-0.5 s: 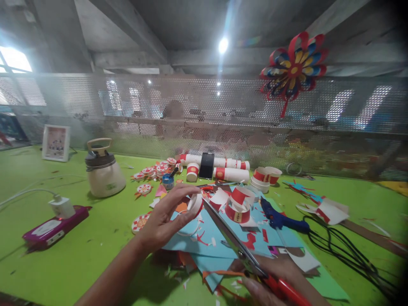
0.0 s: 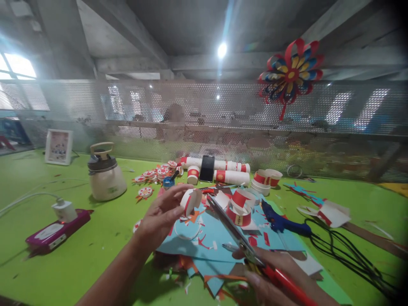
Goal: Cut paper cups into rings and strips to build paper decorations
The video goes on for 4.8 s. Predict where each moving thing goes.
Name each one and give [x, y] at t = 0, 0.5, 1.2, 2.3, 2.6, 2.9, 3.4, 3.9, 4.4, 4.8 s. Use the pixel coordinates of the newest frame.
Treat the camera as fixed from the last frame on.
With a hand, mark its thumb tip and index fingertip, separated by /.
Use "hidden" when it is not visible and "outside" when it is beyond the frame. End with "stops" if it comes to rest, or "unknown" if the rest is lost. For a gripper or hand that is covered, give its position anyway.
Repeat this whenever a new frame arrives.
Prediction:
red and white paper cup base: [191, 201] [192, 207] [191, 200] [173, 187] [176, 187] [178, 187] [198, 202] stops
large red-handled scissors: hidden [250, 252] [258, 232] [247, 241] [250, 235] [257, 233] [254, 248] [252, 254] [248, 246] [248, 249]
left hand: [183, 208]/[190, 188] [184, 219]/[195, 194] [190, 211]/[194, 187] [162, 188]/[175, 176] [167, 186]/[177, 176] [170, 186]/[177, 178] [200, 214]/[198, 187] [201, 215]/[201, 191] [195, 208]/[195, 188] [195, 209]/[199, 190]

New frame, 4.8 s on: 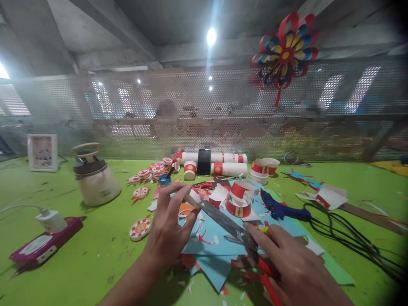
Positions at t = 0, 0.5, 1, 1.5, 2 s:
left hand: [192, 207]/[193, 187] [196, 210]/[196, 190] [198, 213]/[196, 189] [196, 210]/[194, 188] [195, 210]/[193, 189]
right hand: [269, 261]/[245, 228] [269, 257]/[245, 227] [259, 258]/[245, 228] stops

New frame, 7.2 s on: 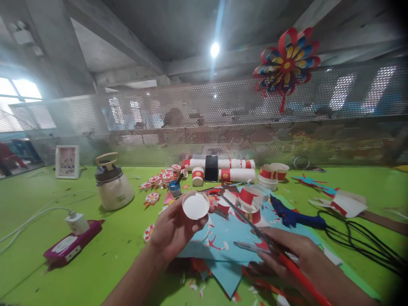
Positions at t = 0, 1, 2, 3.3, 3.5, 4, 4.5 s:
red and white paper cup base: [196, 205] [209, 223] [212, 223] [210, 221] [207, 218] [210, 211] [208, 209]
large red-handled scissors: hidden [269, 230] [269, 231] [267, 225] [275, 211] [280, 232] [273, 258]
left hand: [191, 197]/[203, 198] [203, 209]/[217, 213] [205, 209]/[217, 213] [205, 209]/[215, 210] [202, 207]/[216, 210] [205, 213]/[212, 197] [203, 213]/[210, 198]

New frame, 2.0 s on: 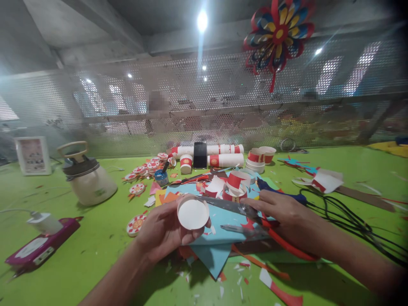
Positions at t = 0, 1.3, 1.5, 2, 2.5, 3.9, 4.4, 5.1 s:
red and white paper cup base: [193, 212] [191, 211] [188, 208] [192, 200] stops
large red-handled scissors: [254, 213] [252, 208] [260, 193] [264, 215] [256, 241] stops
left hand: [186, 199]/[198, 202] [185, 199]/[197, 199] [182, 196]/[198, 198] [185, 203]/[195, 185] [184, 203]/[193, 186] [187, 204]/[196, 188] stops
right hand: [258, 219]/[240, 203] [264, 206]/[243, 198] [270, 199]/[252, 187] [257, 227]/[251, 227] [266, 269]/[246, 236] [267, 274]/[240, 241] [265, 274]/[239, 243] [257, 268]/[255, 271]

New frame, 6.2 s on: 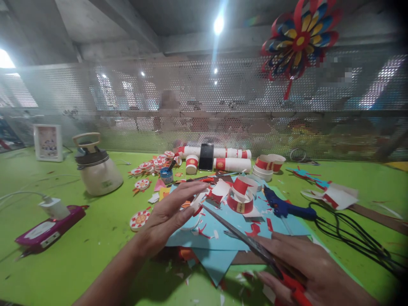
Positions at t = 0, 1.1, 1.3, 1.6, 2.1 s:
red and white paper cup base: [198, 202] [197, 201] [194, 197] [192, 198] [184, 196]
large red-handled scissors: [263, 253] [262, 245] [262, 247] [263, 240] [261, 225]
left hand: [193, 208]/[206, 189] [190, 206]/[202, 190] [186, 202]/[197, 185] [178, 200]/[192, 183] [173, 187]/[190, 179]
right hand: [261, 274]/[249, 243] [270, 264]/[261, 269] [268, 267]/[257, 273] [270, 262]/[250, 248] [263, 237]/[251, 223]

